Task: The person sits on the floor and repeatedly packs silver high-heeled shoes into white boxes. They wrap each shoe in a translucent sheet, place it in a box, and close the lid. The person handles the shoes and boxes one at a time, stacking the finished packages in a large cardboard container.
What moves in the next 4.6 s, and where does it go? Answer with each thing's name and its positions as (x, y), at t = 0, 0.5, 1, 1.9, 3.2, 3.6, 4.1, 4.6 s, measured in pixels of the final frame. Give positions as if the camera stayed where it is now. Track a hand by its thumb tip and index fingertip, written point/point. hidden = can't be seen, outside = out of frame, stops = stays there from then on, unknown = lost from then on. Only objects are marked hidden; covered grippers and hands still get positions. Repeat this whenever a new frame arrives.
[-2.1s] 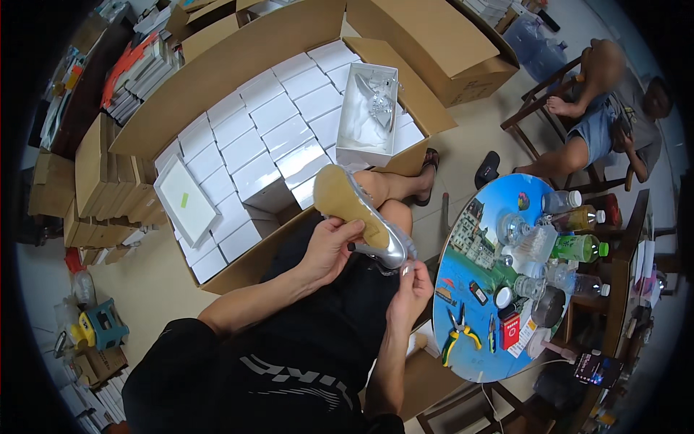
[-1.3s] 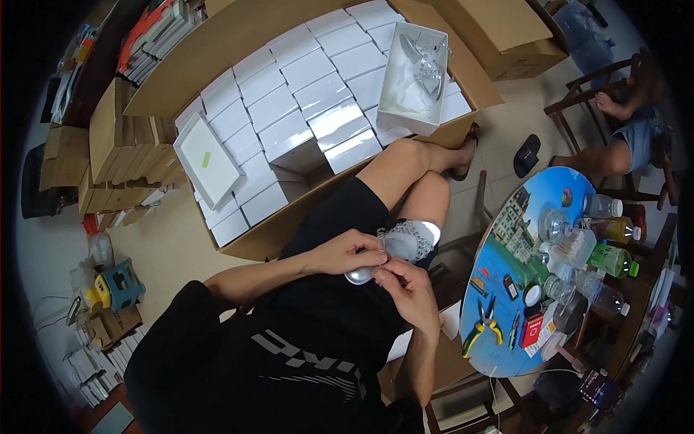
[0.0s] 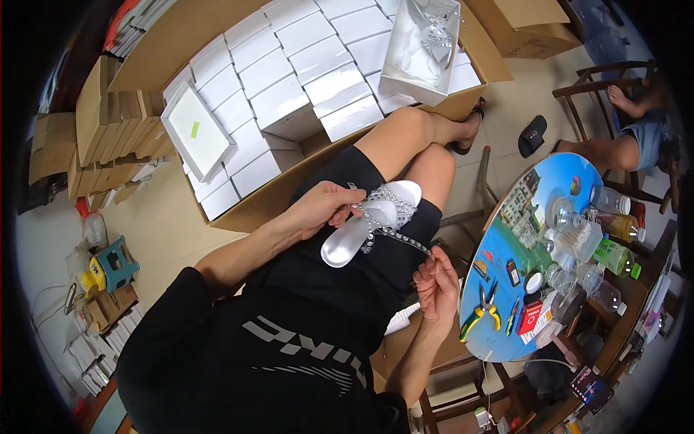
silver studded high-heeled sandal: (371, 222) (381, 223) (376, 223) (405, 219) (418, 224) (392, 221) (389, 196) (403, 187)
white foam toe insert: (389, 206) hidden hidden hidden hidden (408, 215) (404, 187) (379, 253)
left hand: (364, 191)/(358, 214) (393, 218)/(382, 235) (357, 234)/(346, 252) (389, 253)/(361, 224) (385, 265)/(407, 265) (371, 222)/(373, 238) (349, 222)/(347, 230) (364, 239)/(359, 226)
right hand: (438, 263)/(433, 254) (391, 241)/(382, 238) (404, 245)/(388, 225) (409, 248)/(436, 222) (462, 235)/(458, 215) (400, 245)/(398, 235) (419, 254)/(421, 248) (407, 264)/(407, 245)

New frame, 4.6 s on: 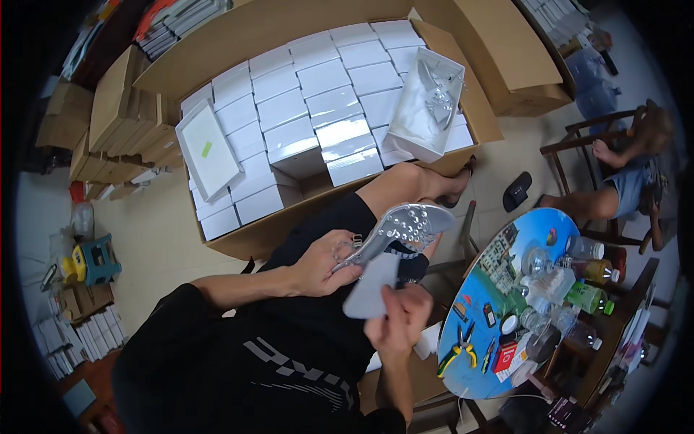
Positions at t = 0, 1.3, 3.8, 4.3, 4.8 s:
silver studded high-heeled sandal: (395, 232) (400, 221) (391, 221) (421, 242) (409, 254)
white foam toe insert: (372, 286) (432, 240) (414, 206) hidden hidden
left hand: (357, 276)/(354, 263) (347, 219)/(372, 236) (357, 260)/(359, 255) (348, 256)/(363, 239) (363, 238)/(389, 225)
right hand: (395, 298)/(396, 281) (438, 249)/(443, 247) unknown

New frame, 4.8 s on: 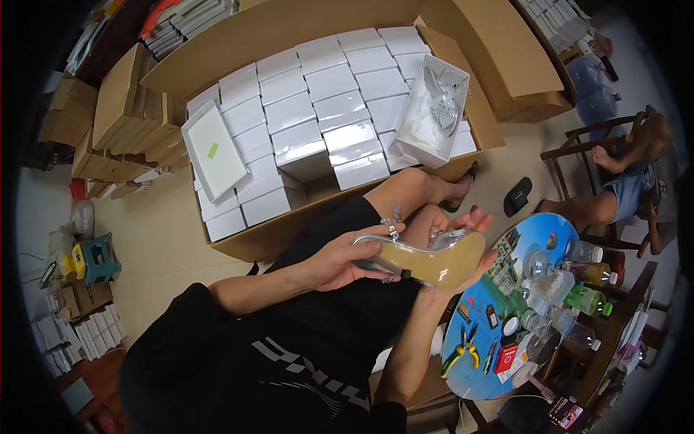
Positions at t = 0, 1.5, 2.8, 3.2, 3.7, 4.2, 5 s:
silver studded high-heeled sandal: (419, 258) (412, 251) (411, 273) (409, 275) (408, 273) (397, 251) (384, 238)
white foam toe insert: hidden hidden (418, 267) (423, 269) (419, 268) (413, 246) (410, 235)
left hand: (376, 242)/(400, 230) (370, 230)/(394, 226) (369, 312)/(387, 313) (371, 291)/(383, 273) (385, 286)/(382, 282) (368, 257)/(367, 264) (342, 225)/(342, 243)
right hand: (496, 254)/(489, 218) (481, 243)/(469, 214) (400, 296)/(411, 289) (400, 300)/(407, 301) (398, 289)/(400, 288) (412, 305)/(418, 295) (408, 312)/(407, 307)

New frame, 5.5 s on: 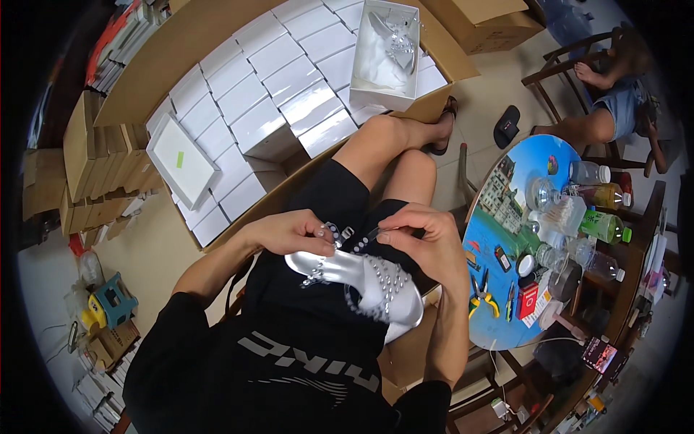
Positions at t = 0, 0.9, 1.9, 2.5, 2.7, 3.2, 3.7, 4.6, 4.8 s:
silver studded high-heeled sandal: (360, 280) (386, 176) (393, 155) (412, 201) (411, 217) (422, 226) (430, 219) (408, 232) (404, 241)
translucent white wrapping bag: (381, 71) (381, 71) (380, 65) (379, 30) (380, 119) (355, 175) (365, 173) (422, 100) (400, 136)
white foam toe insert: (386, 291) (405, 160) (407, 130) (426, 180) (423, 197) (429, 201) (437, 203) (413, 206) (410, 216)
left hand: (332, 248)/(315, 255) (345, 208)/(351, 210) (362, 46)/(363, 44) outside (288, 72)/(301, 70) (297, 179)/(306, 154) (348, 233)/(361, 210) (328, 118)/(358, 104) (347, 181)/(357, 183)
right hand: (383, 237)/(381, 228) (348, 217)/(358, 183) (364, 197)/(369, 184) (385, 238)/(388, 226) (389, 252)/(393, 236) (402, 263)/(418, 236) (406, 265)/(442, 241) (404, 274)/(402, 242) (395, 277)/(391, 253)

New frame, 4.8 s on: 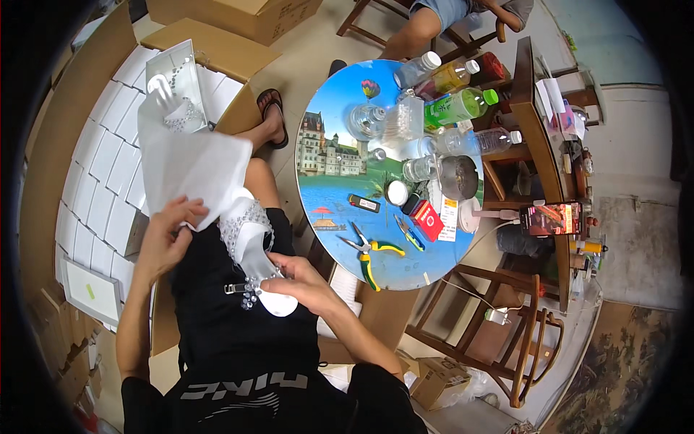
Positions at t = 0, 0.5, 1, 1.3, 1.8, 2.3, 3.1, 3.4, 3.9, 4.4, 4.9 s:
silver studded high-heeled sandal: (254, 250) (259, 255) (248, 277) (237, 290) (203, 288) (177, 250) (171, 211) (163, 201) (189, 213) (160, 225) (89, 288)
translucent white wrapping bag: (193, 168) (175, 191) (167, 216) (177, 208) (184, 205) (163, 211) (164, 195) (155, 189) (188, 208) (161, 230) (87, 290)
white foam toe insert: (245, 226) (250, 233) (238, 258) (223, 274) (182, 271) hidden hidden hidden hidden hidden hidden
left hand: (181, 232)/(188, 229) (202, 245)/(197, 237) (191, 268)/(191, 268) (180, 269)/(177, 261) (148, 267)/(150, 253) (147, 273)/(155, 258) (148, 272)/(149, 255) (146, 273)/(140, 257) (165, 290)/(168, 278) (143, 242)/(151, 223) (85, 300)/(85, 294)
right hand: (263, 285)/(252, 266) (282, 294)/(273, 265) (279, 309)/(271, 279) (269, 314)/(255, 301) (224, 310)/(211, 301) (176, 258)/(175, 242) (176, 202)/(162, 197) (164, 207)/(152, 200) (168, 227)/(159, 217) (196, 260)/(190, 235) (249, 231)/(256, 193)

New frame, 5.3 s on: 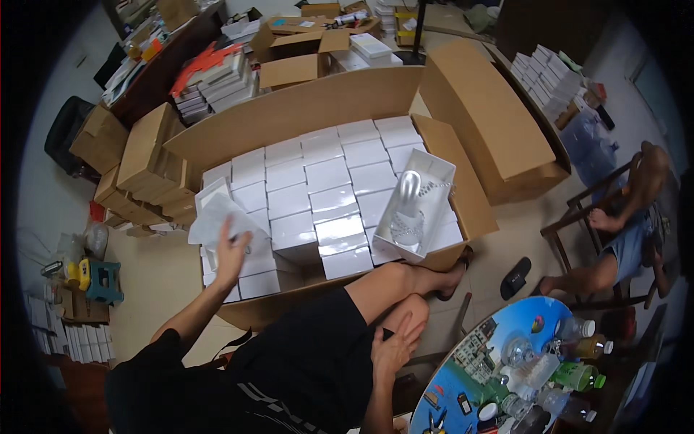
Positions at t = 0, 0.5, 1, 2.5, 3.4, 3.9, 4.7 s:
silver studded high-heeled sandal: (408, 210) (404, 199) (397, 206) (358, 360) (351, 355) (347, 362) (348, 361)
left hand: (252, 232)/(243, 219) (417, 205)/(409, 172) (401, 188)/(396, 156) (326, 376)/(347, 374) (325, 369)/(338, 356) (325, 380)/(328, 369) (331, 372)/(329, 370)
right hand: (382, 329)/(414, 314) (388, 318)/(415, 303) (400, 315)/(425, 305) (355, 384)/(357, 365) (334, 382)/(338, 373) (340, 385)/(343, 375) (349, 377)/(349, 368)

